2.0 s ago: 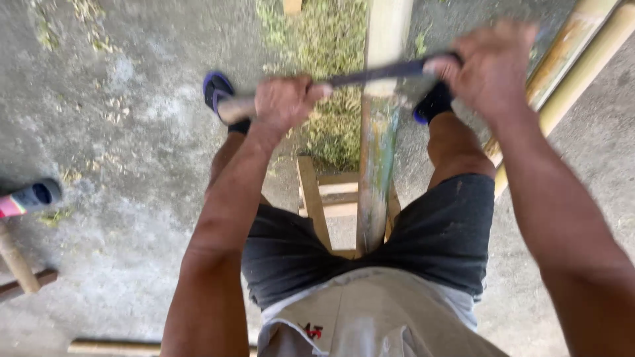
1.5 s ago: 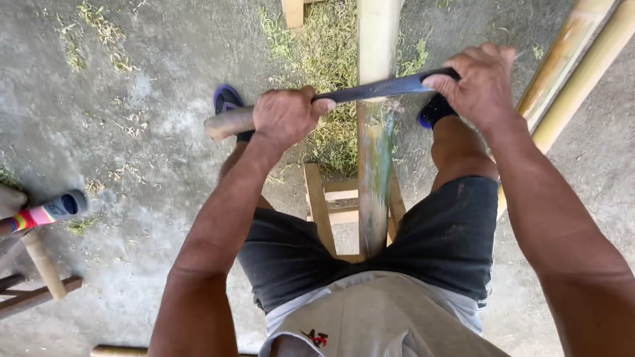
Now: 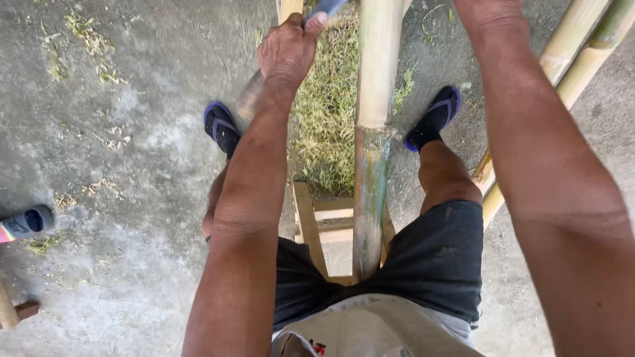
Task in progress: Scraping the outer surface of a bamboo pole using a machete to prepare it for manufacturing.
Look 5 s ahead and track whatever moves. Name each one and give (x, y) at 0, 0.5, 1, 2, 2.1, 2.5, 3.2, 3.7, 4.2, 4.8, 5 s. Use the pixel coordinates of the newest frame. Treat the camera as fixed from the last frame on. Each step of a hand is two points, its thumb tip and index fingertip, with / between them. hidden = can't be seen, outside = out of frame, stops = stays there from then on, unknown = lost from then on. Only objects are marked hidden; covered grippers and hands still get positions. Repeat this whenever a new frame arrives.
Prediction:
machete with wooden handle: (327, 8) (250, 122) (249, 103) (234, 203) (234, 206) (236, 204) (251, 188) (267, 164) (301, 122) (385, 116) (363, 118)
partly scraped green bamboo pole: (373, 129) (381, 133) (388, 127) (386, 101) (386, 98) (374, 86) (376, 94) (378, 93) (370, 97) (369, 91) (366, 88)
left hand: (324, 23)/(304, 42) (288, 169)/(280, 171) (284, 154)/(279, 155) (258, 221)/(255, 215) (257, 221)/(255, 215) (260, 218)/(257, 216) (273, 210)/(266, 198) (290, 190)/(282, 180) (328, 172)/(316, 153) (367, 163)/(352, 144) (343, 167)/(334, 151)
right hand: (441, 19)/(451, 13) (370, 10)/outside outside (381, 148)/(369, 125) (382, 148)/(373, 114) (362, 184)/(379, 161) (365, 193)/(370, 173) (360, 177)/(385, 159) (353, 184)/(384, 166) stops

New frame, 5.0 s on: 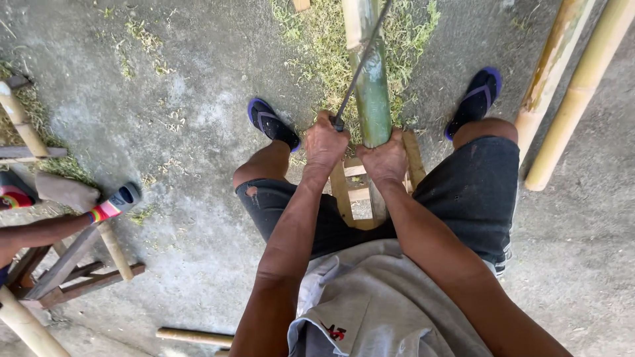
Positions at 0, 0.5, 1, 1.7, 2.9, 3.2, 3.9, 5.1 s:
machete with wooden handle: (356, 77) (358, 79) (362, 72) (358, 77) (380, 71) (361, 74) (305, 44) (354, 45)
left hand: (344, 132)/(332, 117) (348, 129)/(337, 117) (348, 124)/(338, 112) (342, 130)/(333, 118) (354, 126)/(341, 116) (354, 137)/(336, 119) (311, 74)/(329, 91) (329, 73)/(330, 85)
right hand: (361, 148)/(389, 131) (362, 148)/(393, 127) (362, 147)/(394, 126) (364, 149)/(400, 126) (359, 142)/(396, 120) (361, 145)/(397, 121) (363, 147)/(394, 122) (363, 143)/(398, 117)

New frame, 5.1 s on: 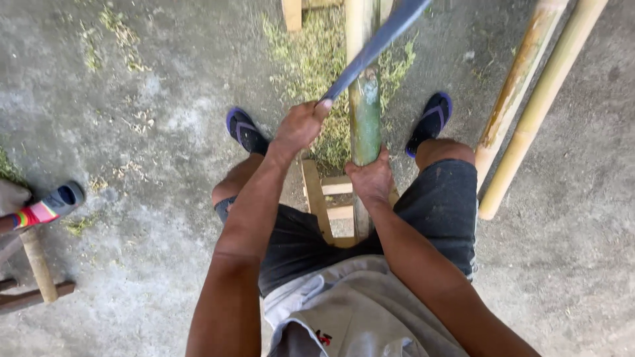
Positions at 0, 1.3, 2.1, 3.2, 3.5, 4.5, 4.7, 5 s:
machete with wooden handle: (349, 75) (350, 63) (328, 45) (343, 92) (339, 107) (245, 114) (250, 102) (345, 102)
left hand: (324, 97)/(322, 108) (325, 84)/(315, 97) (313, 63)/(308, 85) (347, 159)/(331, 129) (332, 163)/(320, 150) (379, 140)/(360, 132) (372, 128)/(351, 116) (341, 146)/(329, 136)
right hand: (350, 166)/(382, 145) (353, 196)/(367, 183) (348, 196)/(370, 181) (351, 197)/(370, 182) (350, 197)/(372, 181) stops

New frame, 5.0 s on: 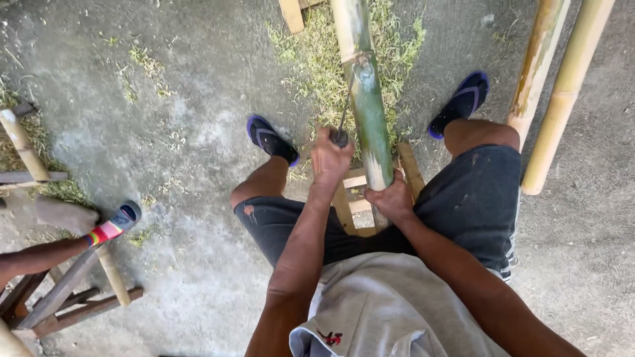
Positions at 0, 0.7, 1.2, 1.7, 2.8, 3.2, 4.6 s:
machete with wooden handle: (347, 97) (333, 88) (342, 92) (284, 41) (336, 60) (338, 67) (337, 85)
left hand: (349, 141)/(335, 133) (335, 146)/(319, 138) (343, 126)/(345, 133) (280, 68)/(287, 87) (301, 80)/(291, 89) (312, 89)/(303, 96) (323, 111)/(313, 114)

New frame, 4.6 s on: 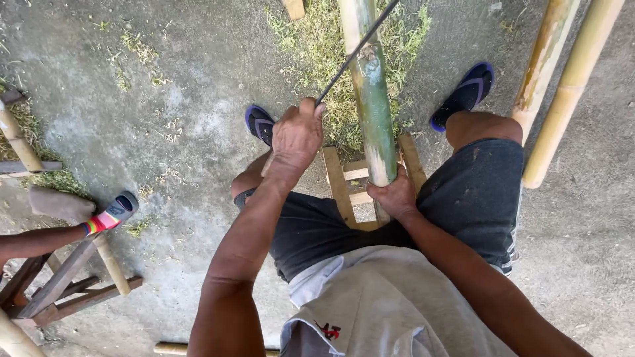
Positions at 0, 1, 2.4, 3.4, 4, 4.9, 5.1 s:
machete with wooden handle: (337, 76) (338, 78) (364, 93) (355, 82) (336, 75) (348, 70) (324, 62)
partly scraped green bamboo pole: (365, 52) (367, 53) (370, 52) (374, 52) stops
left hand: (323, 104)/(312, 107) (332, 112)/(324, 112) (355, 127)/(350, 122) (354, 114)/(349, 118) (332, 100)/(339, 121) (333, 95)/(345, 107) (331, 91)/(340, 110)

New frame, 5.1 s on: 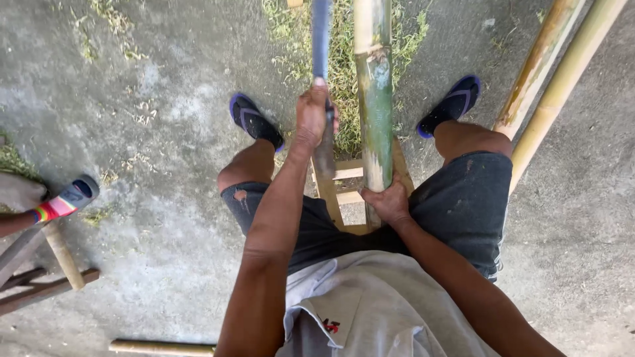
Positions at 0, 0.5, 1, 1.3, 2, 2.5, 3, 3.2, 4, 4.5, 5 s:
machete with wooden handle: (320, 58) (350, 72) (311, 61) (321, 59) (314, 62) (356, 84) (351, 78) (297, 61) (357, 79) (366, 95) (367, 108)
left hand: (325, 87)/(333, 108) (330, 92)/(338, 114) (321, 95)/(330, 113) (327, 94)/(334, 110) (325, 92)/(332, 114) (353, 108)/(354, 133) (344, 103)/(348, 127) (312, 84)/(327, 105) (340, 100)/(345, 121) (360, 139)/(353, 125) (363, 145)/(353, 126)

